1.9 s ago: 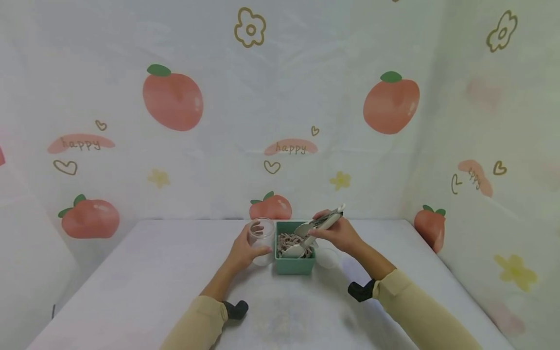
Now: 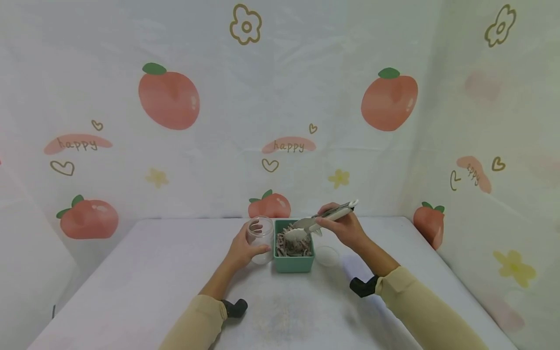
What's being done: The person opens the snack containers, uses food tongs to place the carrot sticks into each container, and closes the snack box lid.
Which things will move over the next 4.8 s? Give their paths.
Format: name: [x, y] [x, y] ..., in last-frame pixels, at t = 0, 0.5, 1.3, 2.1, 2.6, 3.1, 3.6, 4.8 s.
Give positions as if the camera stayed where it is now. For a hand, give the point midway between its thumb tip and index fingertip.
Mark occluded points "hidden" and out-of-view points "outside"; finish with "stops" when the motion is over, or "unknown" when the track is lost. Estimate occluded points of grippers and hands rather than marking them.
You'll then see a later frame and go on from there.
metal food tongs with white tips: [319, 220] [318, 224] [322, 219] [322, 199] [308, 191] [299, 200] [297, 209] [320, 219]
bunch of pale brown snack sticks: hidden hidden [294, 240] [288, 218] [274, 206] [264, 216] [262, 227] hidden
right hand: [316, 218] [315, 222] [317, 218] [315, 196] [303, 187] [293, 196] [291, 206] [316, 216]

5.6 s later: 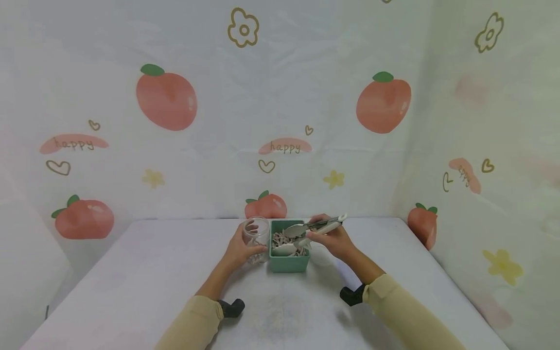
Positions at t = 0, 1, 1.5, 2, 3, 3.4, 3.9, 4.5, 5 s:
metal food tongs with white tips: [309, 232] [311, 230] [312, 226] [318, 215] [299, 204] [300, 204] [316, 208] [317, 226] [312, 233]
right hand: [306, 230] [307, 229] [309, 225] [313, 213] [294, 201] [296, 201] [312, 205] [315, 223] [310, 233]

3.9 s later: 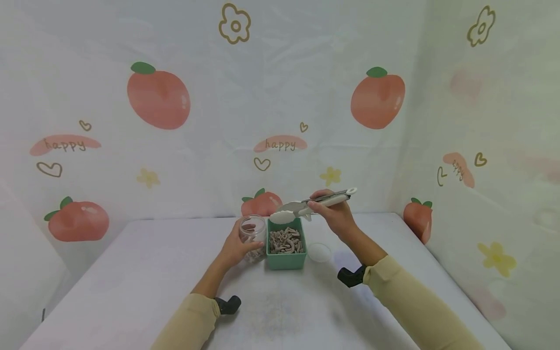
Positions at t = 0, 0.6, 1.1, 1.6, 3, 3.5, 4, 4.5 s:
metal food tongs with white tips: [312, 205] [313, 223] [308, 231] [311, 231] [305, 198] [290, 199] [287, 202] [300, 200]
right hand: [307, 202] [310, 220] [306, 230] [307, 230] [300, 196] [283, 197] [282, 199] [296, 198]

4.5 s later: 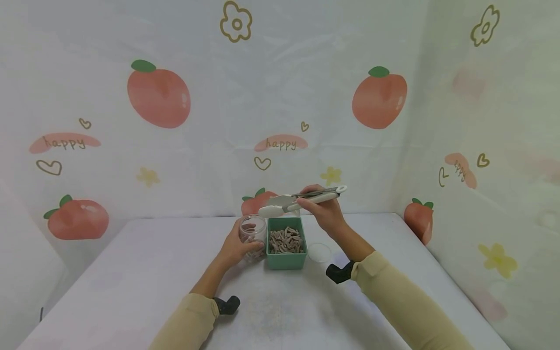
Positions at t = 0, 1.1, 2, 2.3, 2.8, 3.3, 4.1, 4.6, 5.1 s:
metal food tongs with white tips: [301, 200] [308, 226] [310, 231] [312, 227] [313, 209] [300, 198] [287, 204] [288, 209] [286, 212]
right hand: [297, 198] [303, 224] [303, 231] [306, 227] [306, 208] [293, 195] [282, 200] [283, 207] [281, 210]

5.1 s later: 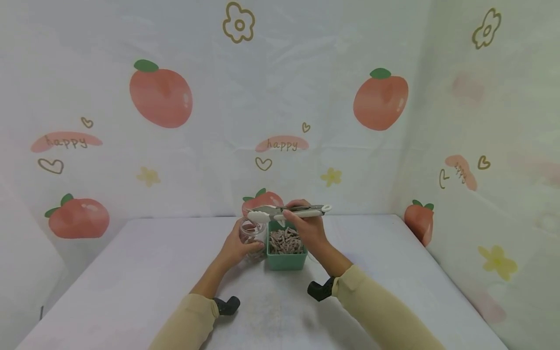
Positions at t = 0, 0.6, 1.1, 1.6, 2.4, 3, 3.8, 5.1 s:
metal food tongs with white tips: [287, 212] [299, 212] [310, 220] [304, 233] [301, 230] [303, 225] [311, 202] [290, 210]
right hand: [282, 210] [295, 208] [308, 218] [301, 231] [295, 227] [298, 224] [304, 198] [284, 207]

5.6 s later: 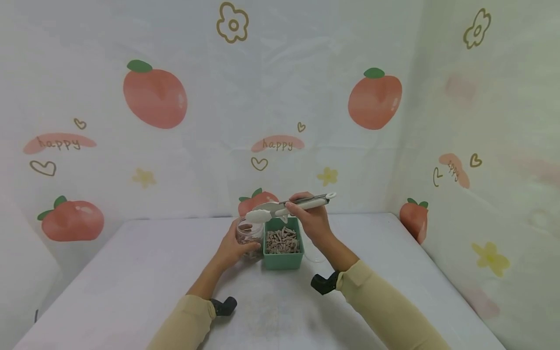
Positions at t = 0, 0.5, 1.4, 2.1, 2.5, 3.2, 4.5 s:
metal food tongs with white tips: [289, 207] [304, 211] [300, 229] [300, 231] [303, 229] [309, 214] [286, 207]
right hand: [286, 203] [301, 208] [297, 224] [293, 230] [298, 229] [303, 211] [280, 203]

